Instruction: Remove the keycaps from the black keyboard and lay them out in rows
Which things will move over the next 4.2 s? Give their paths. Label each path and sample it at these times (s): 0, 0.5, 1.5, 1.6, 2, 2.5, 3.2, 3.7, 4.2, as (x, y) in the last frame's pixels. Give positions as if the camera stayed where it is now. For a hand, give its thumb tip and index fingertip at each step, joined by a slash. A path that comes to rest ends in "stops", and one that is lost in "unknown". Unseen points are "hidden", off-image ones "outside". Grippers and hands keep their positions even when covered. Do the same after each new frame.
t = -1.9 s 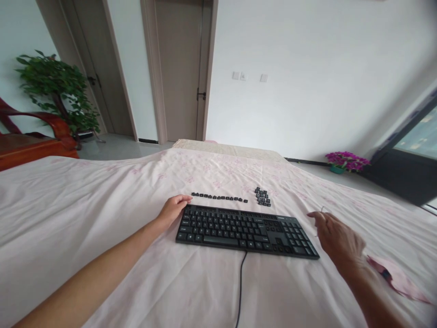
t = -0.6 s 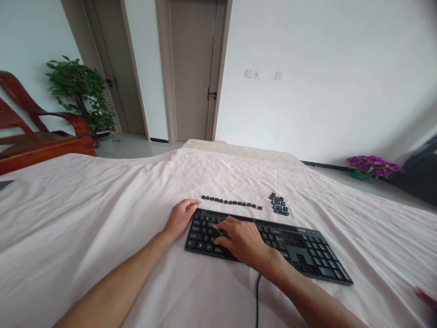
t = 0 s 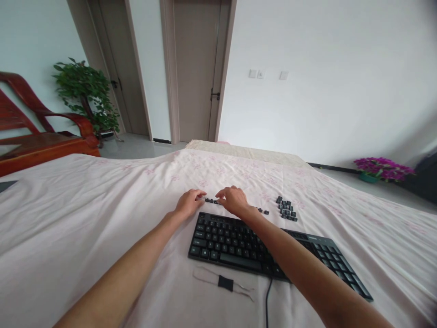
left hand: (202, 201)/(206, 194) (206, 200)/(207, 200) (207, 207)/(210, 199) (207, 207)/(210, 201) (208, 206)/(209, 203) (201, 191)/(204, 194) (202, 195)/(205, 198) stops
right hand: (220, 199)/(217, 197) (212, 201)/(211, 200) (217, 202)/(214, 200) (217, 202)/(214, 201) (216, 204)/(214, 204) (225, 201)/(223, 199) (222, 205)/(220, 206) stops

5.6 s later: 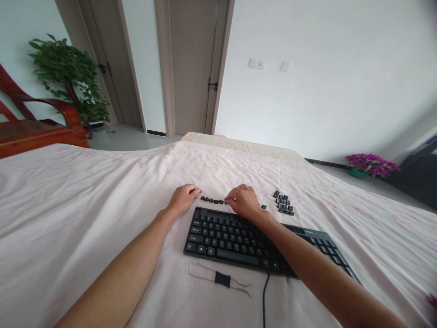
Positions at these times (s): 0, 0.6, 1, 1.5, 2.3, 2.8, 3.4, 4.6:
right hand: (228, 200)/(226, 201) (234, 200)/(232, 200) (234, 203)/(232, 203) (239, 200)/(238, 200) (245, 199)/(243, 198) (244, 204)/(242, 204) (248, 202)/(247, 202) (255, 204)/(253, 204)

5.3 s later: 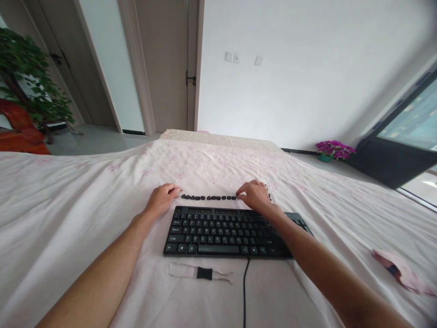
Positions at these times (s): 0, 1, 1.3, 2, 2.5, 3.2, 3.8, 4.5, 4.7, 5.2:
left hand: (179, 190)/(182, 191) (180, 190)/(182, 191) (180, 190)/(182, 192) (180, 192)/(182, 193) (177, 200)/(179, 194) stops
right hand: (239, 196)/(238, 195) (248, 197)/(245, 197) (247, 199)/(244, 196) (302, 211)/(297, 207) stops

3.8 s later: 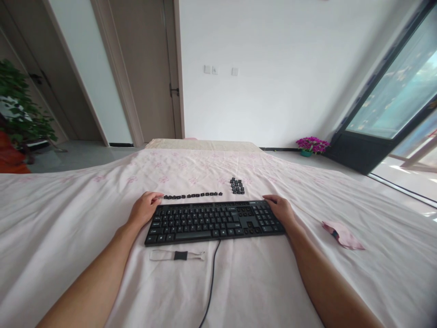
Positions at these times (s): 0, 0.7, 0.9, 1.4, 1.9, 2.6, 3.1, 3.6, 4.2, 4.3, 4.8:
right hand: (268, 200)/(263, 197) (268, 200)/(264, 197) (268, 200)/(264, 197) (267, 200)/(264, 197) (267, 200)/(264, 197) (267, 200)/(264, 197) (267, 199)/(264, 197) (267, 200)/(264, 197) (267, 200)/(264, 197) (269, 199)/(266, 196) (219, 212)/(212, 211)

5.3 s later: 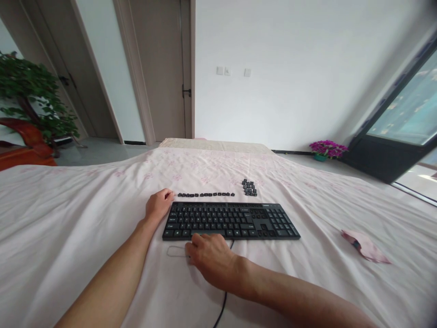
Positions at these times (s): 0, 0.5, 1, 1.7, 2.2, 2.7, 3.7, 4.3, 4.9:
wire keycap puller with black grip: (194, 252) (189, 251) (189, 246) (209, 223) (210, 224) (213, 206) (179, 194) (177, 197) (174, 197)
left hand: (174, 194)/(173, 197) (174, 194)/(173, 197) (175, 194)/(173, 197) (175, 193)/(173, 197) (175, 193)/(174, 197) (173, 188)/(175, 191) (172, 197)/(173, 202) (171, 201)/(173, 205) (171, 202)/(171, 207)
right hand: (193, 262)/(194, 256) (194, 259)/(190, 254) (193, 254)/(187, 249) (207, 218)/(204, 211) (214, 208)/(209, 218) (209, 197)/(201, 208) (168, 191)/(168, 201) (164, 193)/(166, 204) (160, 196)/(163, 207)

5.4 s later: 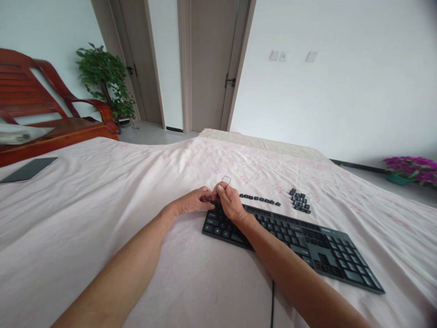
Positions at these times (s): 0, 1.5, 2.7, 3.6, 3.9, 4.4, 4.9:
wire keycap puller with black grip: (221, 190) (225, 188) (231, 183) (230, 188) (226, 190) (223, 191) (226, 194)
left hand: (215, 207)/(216, 205) (218, 193)/(218, 188) (211, 189)/(215, 187) (216, 193)/(218, 192) (216, 194)/(218, 193) (218, 194)/(219, 194) (224, 205)/(219, 208)
right hand: (218, 185)/(215, 197) (221, 185)/(219, 189) (222, 183)/(221, 183) (221, 189)/(219, 193) (217, 191)/(216, 196) (214, 192)/(215, 199) (219, 190)/(219, 203)

